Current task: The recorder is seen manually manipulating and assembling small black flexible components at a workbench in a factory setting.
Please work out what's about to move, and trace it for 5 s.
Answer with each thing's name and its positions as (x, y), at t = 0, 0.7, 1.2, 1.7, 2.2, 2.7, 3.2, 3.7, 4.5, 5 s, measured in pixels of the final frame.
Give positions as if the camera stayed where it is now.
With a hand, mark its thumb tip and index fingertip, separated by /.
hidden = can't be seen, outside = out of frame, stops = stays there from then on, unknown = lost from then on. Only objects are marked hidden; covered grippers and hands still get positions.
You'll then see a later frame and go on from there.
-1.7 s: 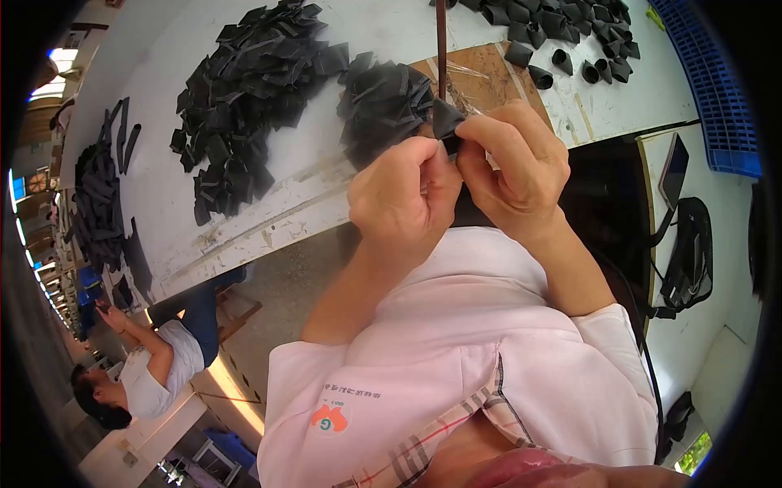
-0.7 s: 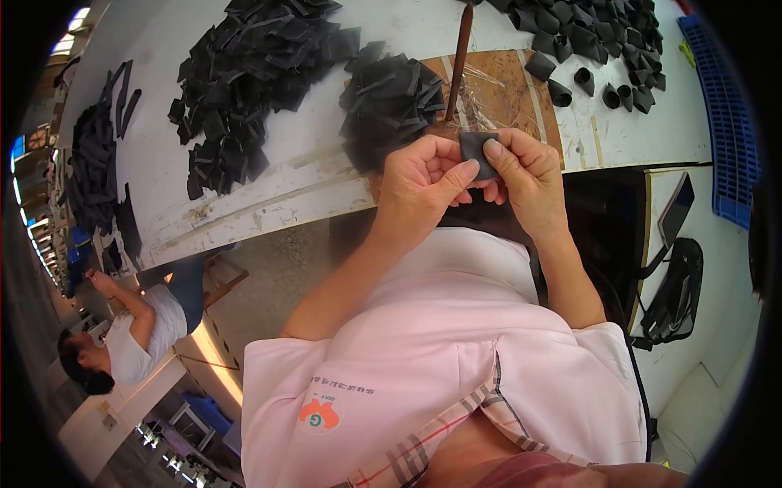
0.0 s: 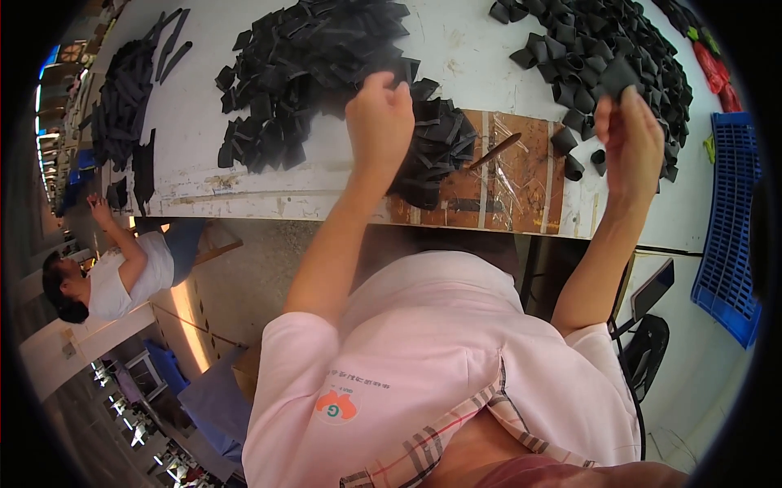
small black fabric piece: hidden hidden (443, 202) (463, 210) (470, 188) (470, 184) (487, 146) (490, 155) (460, 132) (505, 137)
left hand: (404, 86)/(392, 82) (381, 103)/(384, 98) (401, 197)/(406, 174) (455, 215)/(459, 207) (451, 180)/(451, 173) (453, 169)/(456, 162) (461, 140)/(465, 126) (485, 134)/(490, 121) (416, 132)/(426, 121) (495, 138)/(495, 127)
right hand: (629, 90)/(606, 94) (521, 177)/(510, 183) (460, 189)/(446, 189) (471, 203)/(474, 194) (479, 198)/(481, 192) (492, 176)/(493, 200) (507, 127)/(503, 161) (489, 165)/(517, 137) (493, 149)/(493, 133) (497, 148)/(498, 137)

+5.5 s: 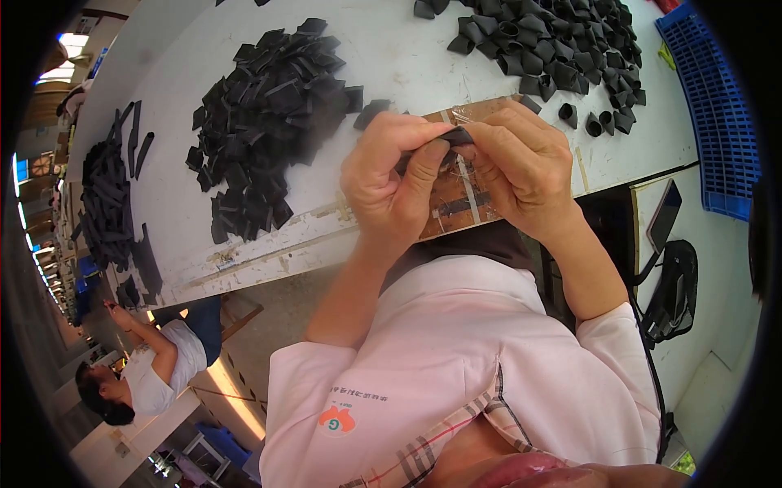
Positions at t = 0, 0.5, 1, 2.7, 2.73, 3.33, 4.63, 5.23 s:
small black fabric piece: (351, 99) (381, 133) (423, 187) (460, 179) (462, 176) (455, 136) (428, 127) (441, 133)
left hand: (440, 140)/(438, 128) (356, 93)/(351, 93) (398, 169)/(403, 166) (443, 174)/(444, 168) (442, 170)/(443, 162) (436, 126)/(420, 90) (390, 131)/(397, 117) (436, 129)/(438, 120)
right hand: (462, 147)/(468, 135) (519, 129)/(500, 142) (437, 205)/(450, 176) (489, 158)/(484, 174) (486, 155)/(483, 176) (462, 109)/(476, 117) (461, 152)/(466, 130) (464, 150)/(471, 141)

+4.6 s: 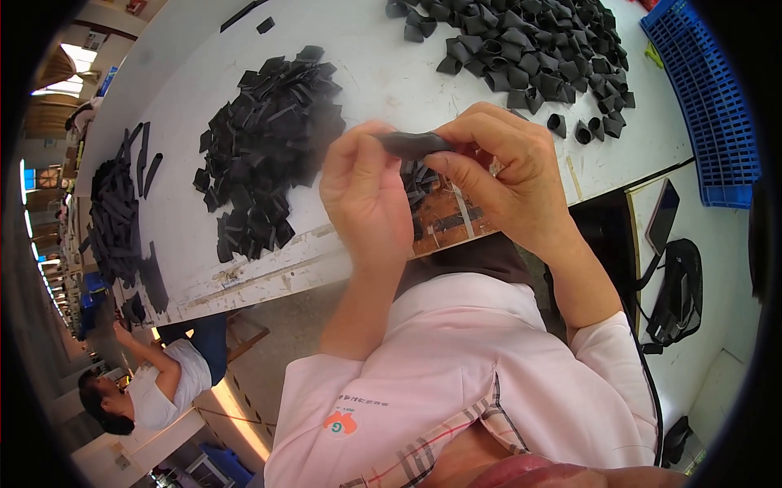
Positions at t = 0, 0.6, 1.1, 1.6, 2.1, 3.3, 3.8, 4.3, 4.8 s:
small black fabric piece: (363, 141) (363, 141) (363, 141) (404, 172) (444, 204) (443, 188) (430, 151) (432, 148) (410, 143)
left hand: (374, 148)/(380, 135) (416, 144)/(418, 135) (372, 126)/(356, 119) (369, 145)/(380, 132) (414, 198)/(424, 185) (437, 198)/(434, 177) (396, 146)/(403, 123) (418, 137)/(412, 107) (368, 147)/(374, 126)
right hand: (442, 164)/(445, 143) (445, 163)/(451, 153) (518, 55)/(497, 60) (450, 178)/(441, 197) (457, 175)/(441, 181) (460, 179)/(457, 182) (447, 116)/(453, 148) (445, 123)/(450, 137) (429, 164)/(442, 134)

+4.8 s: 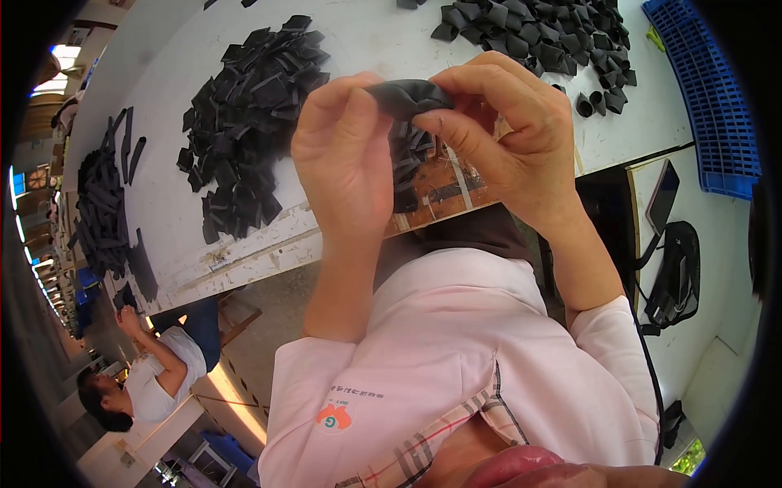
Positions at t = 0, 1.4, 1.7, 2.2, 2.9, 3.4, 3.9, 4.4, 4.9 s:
small black fabric piece: (408, 98) (437, 93) hidden hidden hidden hidden hidden hidden hidden
small black fabric piece: hidden hidden hidden hidden (448, 163) (452, 177) (443, 147) (447, 156) (435, 114)
left hand: (359, 104)/(366, 82) (424, 102)/(420, 92) (351, 103)/(354, 99) (382, 120)/(371, 110) (443, 167)/(447, 160) (440, 166)/(441, 164) (441, 154)/(439, 150) (421, 146)/(419, 135) (408, 109)/(407, 94)
right hand: (428, 125)/(443, 92) (440, 110)/(453, 103) (566, 38)/(551, 35) (529, 112)/(519, 108) (462, 173)/(466, 161) (466, 165)/(467, 163) (454, 157)/(459, 151) (469, 135)/(458, 153) (445, 77)/(453, 116)

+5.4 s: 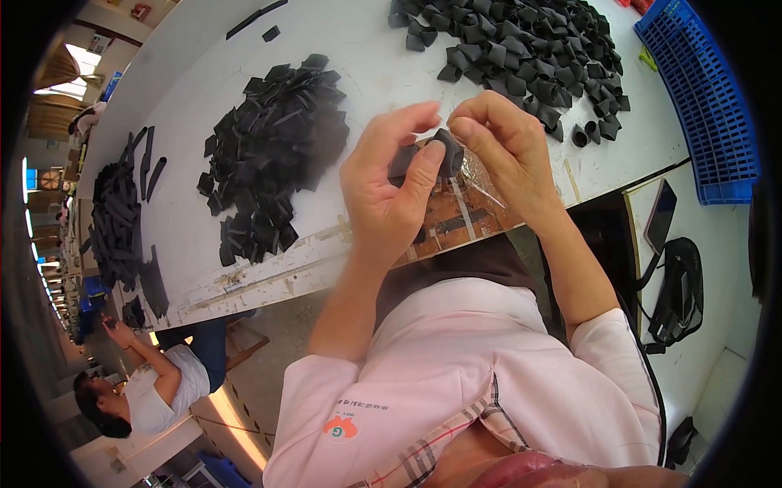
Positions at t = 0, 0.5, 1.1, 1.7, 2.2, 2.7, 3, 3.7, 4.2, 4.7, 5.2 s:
small black fabric piece: (446, 151) (413, 143) (431, 149) (433, 147) hidden hidden hidden hidden hidden hidden hidden
small black fabric piece: hidden hidden hidden hidden hidden (398, 153) (424, 156) (488, 222) (482, 224) (467, 194) (459, 202)
left hand: (430, 139)/(418, 108) (375, 149)/(380, 133) (413, 147)/(409, 133) (425, 151)/(426, 144) (401, 169)/(391, 155) (393, 166)/(391, 159) (404, 175)/(401, 165) (466, 209)/(467, 196) (464, 218)/(465, 215) (463, 210)/(457, 206) (448, 205)/(445, 185)
right hand: (446, 134)/(454, 138) (444, 152)/(450, 139) (452, 146)/(456, 142) (444, 159)/(453, 152) (488, 112)/(476, 119) (526, 260)/(508, 242) (499, 269)/(486, 246) (498, 209)/(475, 198) (486, 212)/(478, 188) (475, 206)/(477, 200) (471, 193)/(472, 191)

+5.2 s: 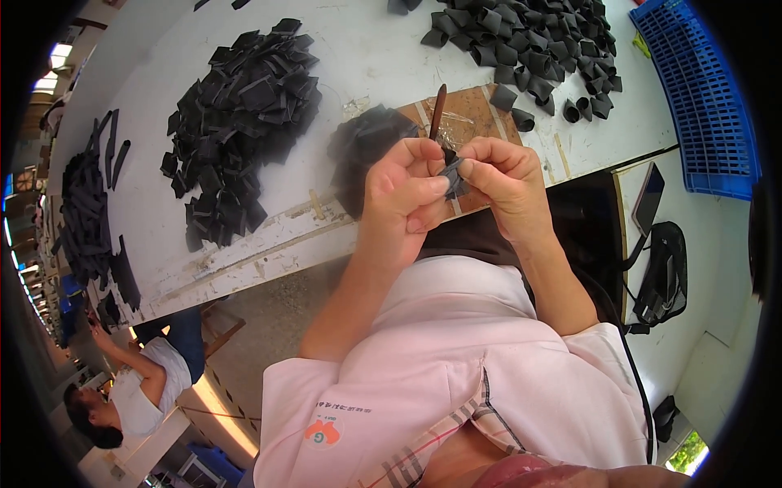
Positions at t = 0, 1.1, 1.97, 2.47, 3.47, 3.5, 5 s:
small black fabric piece: (451, 174) (432, 115) (410, 114) hidden hidden hidden hidden
small black fabric piece: hidden hidden hidden hidden (423, 170) (424, 170) (437, 113)
left hand: (439, 178)/(436, 155) (418, 112)/(404, 79) (376, 117)/(376, 100) (341, 110)/(335, 102) (417, 170)/(417, 162) (416, 169)/(416, 161) (416, 114)/(408, 82)
right hand: (463, 165)/(464, 162) (443, 87)/(450, 113) (441, 118)/(455, 115) (560, 22)/(528, 30) (424, 162)/(430, 154) (426, 161)/(431, 153) (440, 84)/(450, 114)

